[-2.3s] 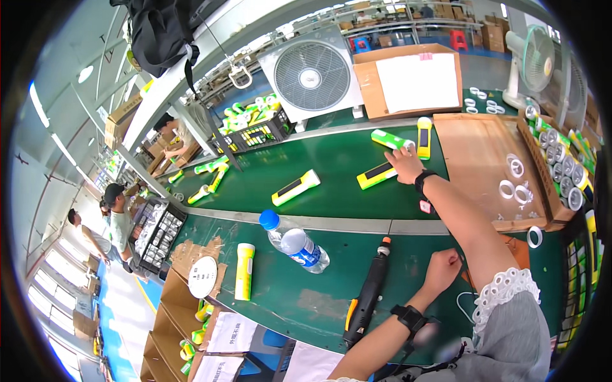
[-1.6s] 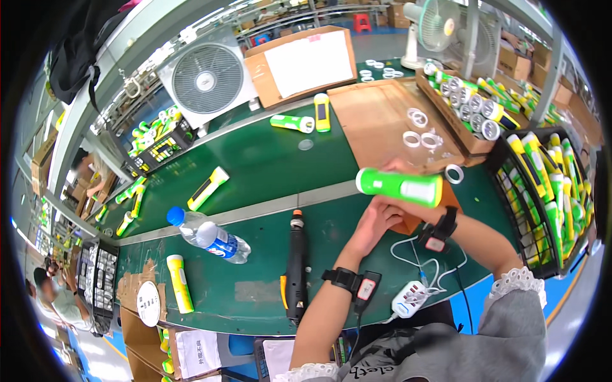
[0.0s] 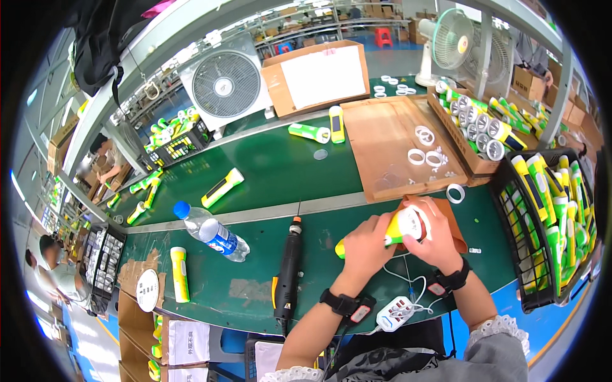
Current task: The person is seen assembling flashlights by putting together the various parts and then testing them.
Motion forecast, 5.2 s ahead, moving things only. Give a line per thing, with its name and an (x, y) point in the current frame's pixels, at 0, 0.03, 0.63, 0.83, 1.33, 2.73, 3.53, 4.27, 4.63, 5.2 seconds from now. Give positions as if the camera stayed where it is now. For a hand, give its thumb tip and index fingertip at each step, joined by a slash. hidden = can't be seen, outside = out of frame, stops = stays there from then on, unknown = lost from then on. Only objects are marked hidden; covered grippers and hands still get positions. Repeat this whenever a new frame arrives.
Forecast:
green and yellow flashlight: (382, 234) (384, 234) (396, 251) (384, 216) (366, 233) (380, 224) (388, 223) (374, 212) (371, 200) (554, 153)
white USB charging cable: (387, 267) (387, 267) (387, 267) (387, 267) (387, 267) (411, 258) (411, 255) (396, 257) stops
left hand: (396, 238)/(390, 217) (396, 239)/(392, 218) (401, 260)/(404, 242) (397, 223)/(375, 203) (360, 210)/(364, 214) (386, 227)/(373, 198) (396, 239)/(381, 201) (366, 209)/(381, 202) (379, 215)/(362, 196) (372, 212)/(374, 223)
right hand: (403, 236)/(411, 212) (401, 235)/(410, 212) (401, 265)/(405, 245) (394, 243)/(406, 202) (377, 264)/(375, 249) (403, 214)/(402, 209) (405, 215)/(404, 210) (389, 241)/(382, 228) (389, 237)/(394, 214) (548, 161)/(560, 159)

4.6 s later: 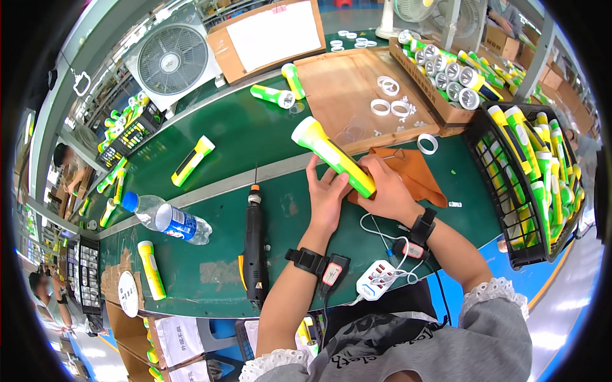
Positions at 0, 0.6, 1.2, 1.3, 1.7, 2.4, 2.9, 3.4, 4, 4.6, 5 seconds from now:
green and yellow flashlight: (334, 158) (532, 106) hidden hidden hidden hidden hidden hidden hidden hidden hidden
green and yellow flashlight: (273, 95) (273, 95) (273, 95) (273, 95) (272, 98) (331, 181) (334, 186) (328, 184) (332, 183) (341, 182) (349, 179)
white USB charging cable: (364, 218) (364, 218) (364, 218) (364, 218) (364, 218) (364, 218) (364, 218) (364, 218) (378, 213) (381, 221) (378, 221)
left hand: (345, 173)/(324, 154) (338, 171)/(341, 182) (349, 171)/(338, 191) (346, 175)/(337, 196) (358, 181)/(345, 197) (331, 165)/(335, 160) (332, 165)/(337, 165) (314, 160)/(325, 159) (327, 161)/(332, 161) (332, 164)/(339, 161) (364, 187)/(337, 149)
right hand: (360, 196)/(362, 170) (529, 114)/(541, 114) (400, 72)/(397, 61) (323, 100)/(315, 92) (277, 105)/(282, 91) (353, 217)/(338, 194) (355, 223)/(350, 215) (364, 239)/(336, 189) (375, 172)/(377, 166) (363, 175)/(363, 168) (370, 169)/(369, 161)

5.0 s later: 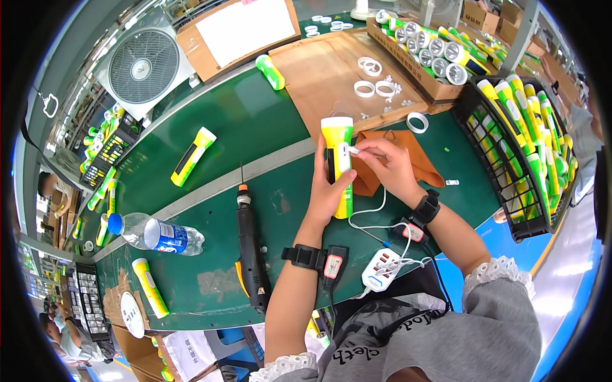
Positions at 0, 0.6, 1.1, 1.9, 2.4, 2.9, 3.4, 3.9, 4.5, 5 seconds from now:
green and yellow flashlight: (338, 167) (347, 167) (345, 160) (313, 165) (317, 160) (320, 161) (308, 165) (317, 178) stops
white USB charging cable: (375, 209) (380, 206) (384, 200) (375, 201) (371, 204) stops
thin metal pick tool: (378, 140) (378, 140) (378, 140) (378, 140) (378, 140) (378, 140) (378, 140) (376, 133) (328, 147) (333, 147)
left hand: (356, 174)/(323, 137) (363, 185)/(345, 147) (360, 180)/(336, 139) (296, 177)/(333, 143) (307, 160)/(326, 146) (309, 163)/(332, 157) (303, 159)/(313, 143) (315, 165)/(324, 150) (321, 160)/(319, 151) (324, 160)/(326, 151)
right hand: (360, 155)/(358, 147) (367, 154)/(365, 146) (366, 147)/(364, 141) (363, 158)/(361, 153) (359, 170)/(358, 165) (359, 171)/(358, 165) (405, 122)/(404, 106) (388, 137)/(389, 132) (351, 147)/(346, 138) (348, 147)/(341, 139)

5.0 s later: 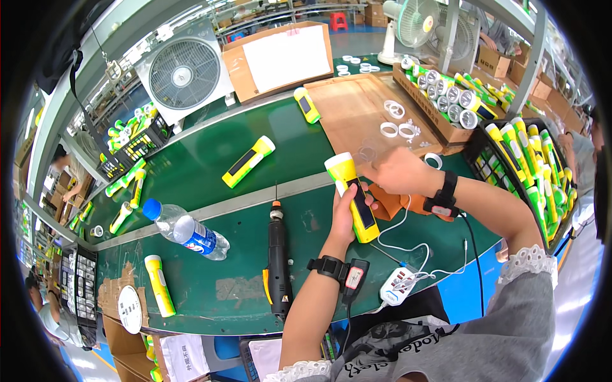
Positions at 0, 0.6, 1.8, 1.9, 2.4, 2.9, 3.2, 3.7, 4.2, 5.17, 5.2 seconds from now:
green and yellow flashlight: (353, 198) (360, 188) (354, 192) (357, 193) (339, 185) (337, 192) (339, 187) (340, 175) (501, 86) hidden hidden
left hand: (356, 186)/(356, 179) (372, 202)/(342, 164) (372, 200)/(357, 177) (374, 203)/(358, 176) (335, 180)/(340, 171) (323, 184)/(348, 169) (330, 185)/(344, 170) (341, 184)/(326, 168) (348, 189)/(350, 181) (364, 194)/(353, 210) (370, 196)/(357, 212)
right hand: (377, 177)/(371, 170) (379, 185)/(381, 190) (367, 174)/(368, 172) (369, 176)/(377, 186) (380, 170)/(381, 178) (372, 185)/(371, 195) (361, 221)/(367, 196) (362, 209)/(371, 188) (493, 110)/(512, 113) (336, 121)/(327, 113) (329, 125)/(319, 116)

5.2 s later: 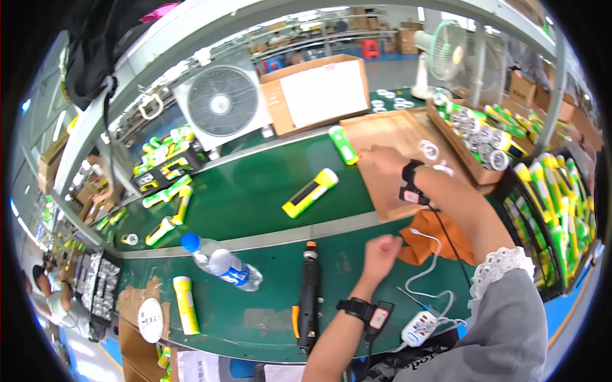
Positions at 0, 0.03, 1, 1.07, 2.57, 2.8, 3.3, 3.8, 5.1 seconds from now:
green and yellow flashlight: (343, 145) (343, 145) (388, 242) (390, 244) (404, 241) (409, 244) (410, 250) (385, 247) (386, 248)
left hand: (398, 237)/(386, 252) (404, 240)/(390, 255) (380, 225)/(387, 221) (382, 227)/(389, 225) (411, 242)/(398, 225) (414, 246)/(405, 231) (419, 256)/(414, 239) (377, 225)/(383, 229) (376, 225)/(390, 230)
right hand: (375, 161)/(366, 153) (367, 165)/(358, 155) (411, 277)/(395, 265) (407, 281)/(396, 264) (406, 237)/(413, 219) (408, 247)/(413, 227) (410, 256)/(406, 228) (404, 273)/(397, 253) (402, 270)/(396, 255)

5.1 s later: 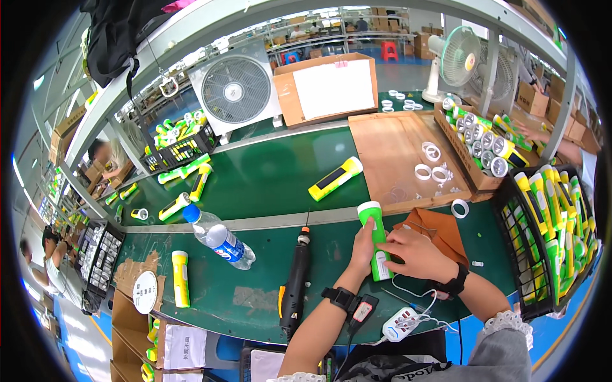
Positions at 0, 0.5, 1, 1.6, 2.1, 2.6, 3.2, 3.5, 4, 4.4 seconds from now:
green and yellow flashlight: (376, 242) (370, 238) (376, 235) (389, 232) (402, 236) (400, 233) (441, 172) (488, 136) (474, 135) (475, 151)
left hand: (368, 218)/(382, 225) (365, 216)/(374, 222) (378, 222)/(372, 215) (396, 231)/(388, 216) (408, 252)/(398, 229) (407, 250)/(394, 225) (400, 242)/(391, 224) (394, 237)/(393, 228) (395, 238)/(395, 231) (392, 236)/(383, 245)
right hand: (388, 263)/(383, 248) (394, 285)/(390, 283) (390, 264)/(395, 249) (405, 219)/(404, 196) (412, 243)/(395, 207) (405, 238)/(399, 205) (440, 153)/(448, 142) (474, 113)/(486, 104) (465, 142)/(463, 132) (380, 174)/(360, 161)

